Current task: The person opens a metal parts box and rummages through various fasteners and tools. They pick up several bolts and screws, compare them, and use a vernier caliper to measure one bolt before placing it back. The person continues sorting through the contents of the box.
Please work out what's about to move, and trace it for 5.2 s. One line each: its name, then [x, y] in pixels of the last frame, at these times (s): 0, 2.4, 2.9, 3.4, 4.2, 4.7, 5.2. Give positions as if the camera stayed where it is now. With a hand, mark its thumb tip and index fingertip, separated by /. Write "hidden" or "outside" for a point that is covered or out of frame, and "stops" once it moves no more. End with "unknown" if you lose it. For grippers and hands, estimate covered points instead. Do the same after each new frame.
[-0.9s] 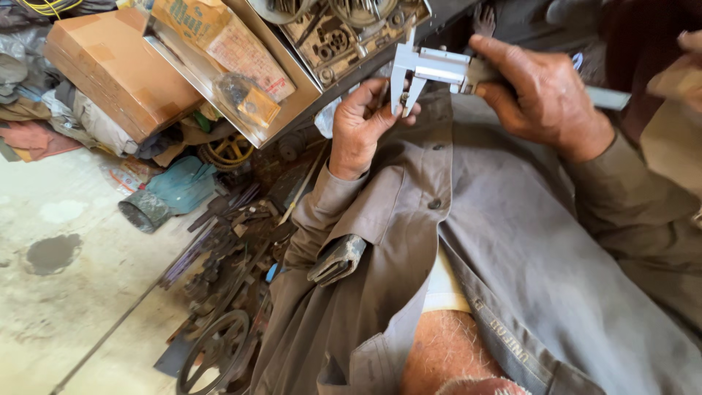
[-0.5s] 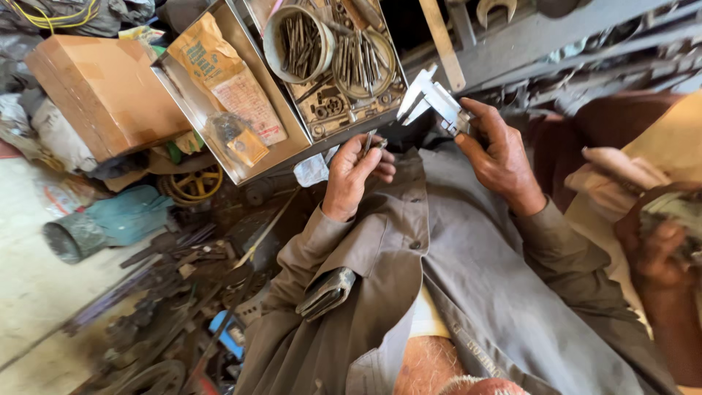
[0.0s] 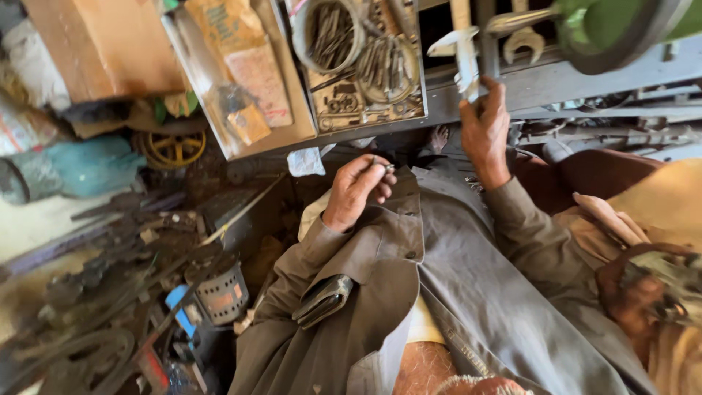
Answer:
steel vernier caliper: [467, 68] hidden [367, 74] stops
small dark bolt: [385, 167] [248, 137] [253, 135] [255, 137] stops
left hand: [377, 168]/[388, 171] [253, 140]/[260, 143] [259, 139]/[266, 141] [260, 142]/[267, 141] [259, 144]/[264, 145] [256, 139]/[265, 140] [264, 140]/[269, 146]

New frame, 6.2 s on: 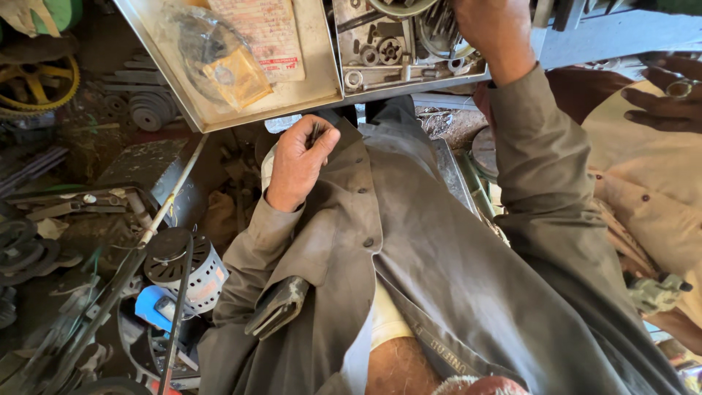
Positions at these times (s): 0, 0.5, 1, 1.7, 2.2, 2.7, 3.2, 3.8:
small dark bolt: [316, 132] [312, 133] [315, 138] hidden hidden [297, 147] [312, 149] [315, 142]
left hand: [337, 132]/[332, 139] [336, 134]/[332, 139] [338, 135]/[334, 141] [319, 170]/[321, 158] [310, 207]/[327, 197] [305, 156]/[310, 143] [324, 154]/[326, 147] [329, 142]/[329, 143]

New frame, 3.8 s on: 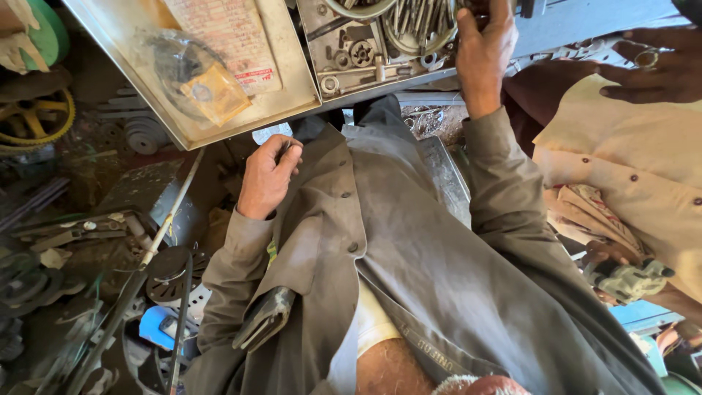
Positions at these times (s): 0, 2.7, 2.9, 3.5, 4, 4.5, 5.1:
small dark bolt: [284, 149] [282, 150] [282, 146] [295, 137] [295, 135] [330, 101] [341, 114]
bunch of steel threading taps: hidden hidden outside [406, 49] [416, 40] [385, 65] [368, 87]
left hand: [298, 148]/[299, 149] [297, 150]/[297, 149] [299, 146]/[299, 145] [311, 138]/[310, 137] [312, 134]/[312, 132] [345, 105]/[349, 97] [357, 118]/[360, 109]
right hand: [463, 11]/outside outside outside [414, 32]/[413, 32] [420, 21]/[422, 22] [391, 51]/[385, 49] [377, 79]/[367, 72]

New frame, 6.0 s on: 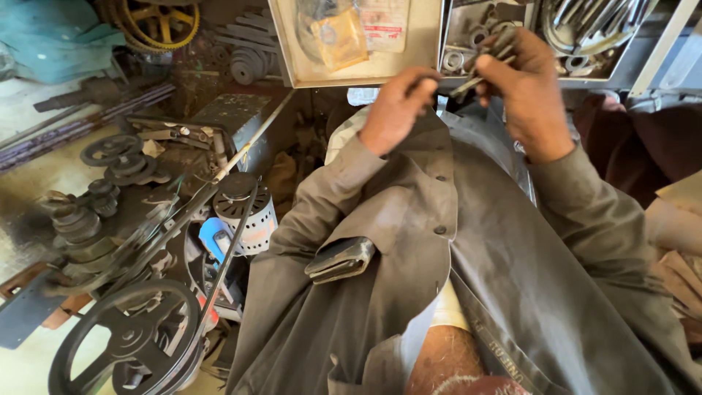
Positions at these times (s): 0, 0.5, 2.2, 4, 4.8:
bunch of steel threading taps: [485, 64] [444, 32] outside stops
left hand: [432, 80]/[436, 75] [384, 46]/[406, 17] [357, 91]/[361, 63] [366, 109]/[375, 87] [365, 105]/[373, 84]
right hand: [478, 59]/[484, 49] [441, 32]/outside [582, 7]/[576, 2] outside unknown

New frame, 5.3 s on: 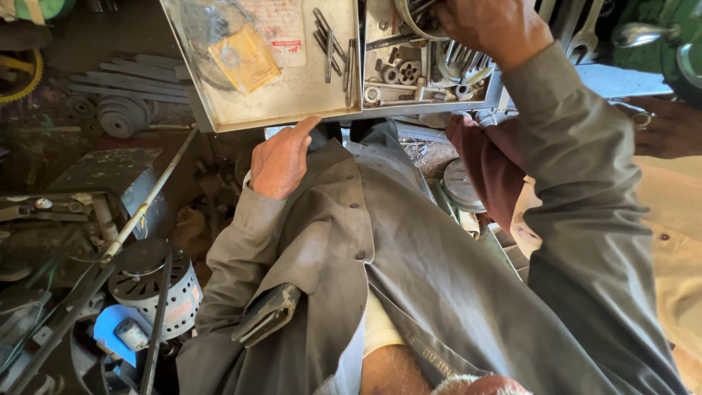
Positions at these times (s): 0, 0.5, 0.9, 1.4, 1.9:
few short steel taps: hidden hidden [329, 69] [331, 85] [331, 85]

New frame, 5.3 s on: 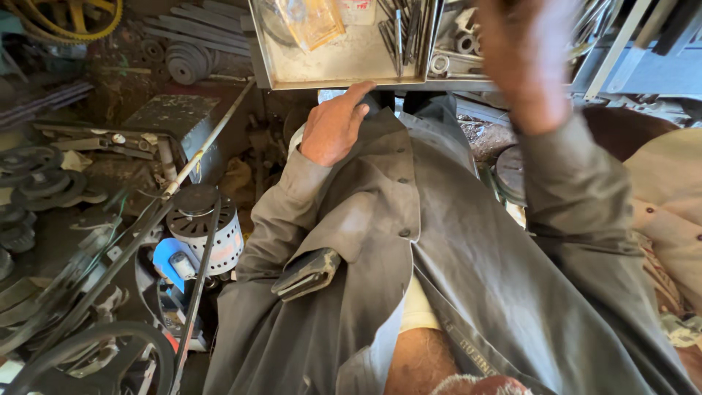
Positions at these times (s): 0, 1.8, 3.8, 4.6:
right hand: outside [498, 8]/outside outside [519, 5]/[507, 7]

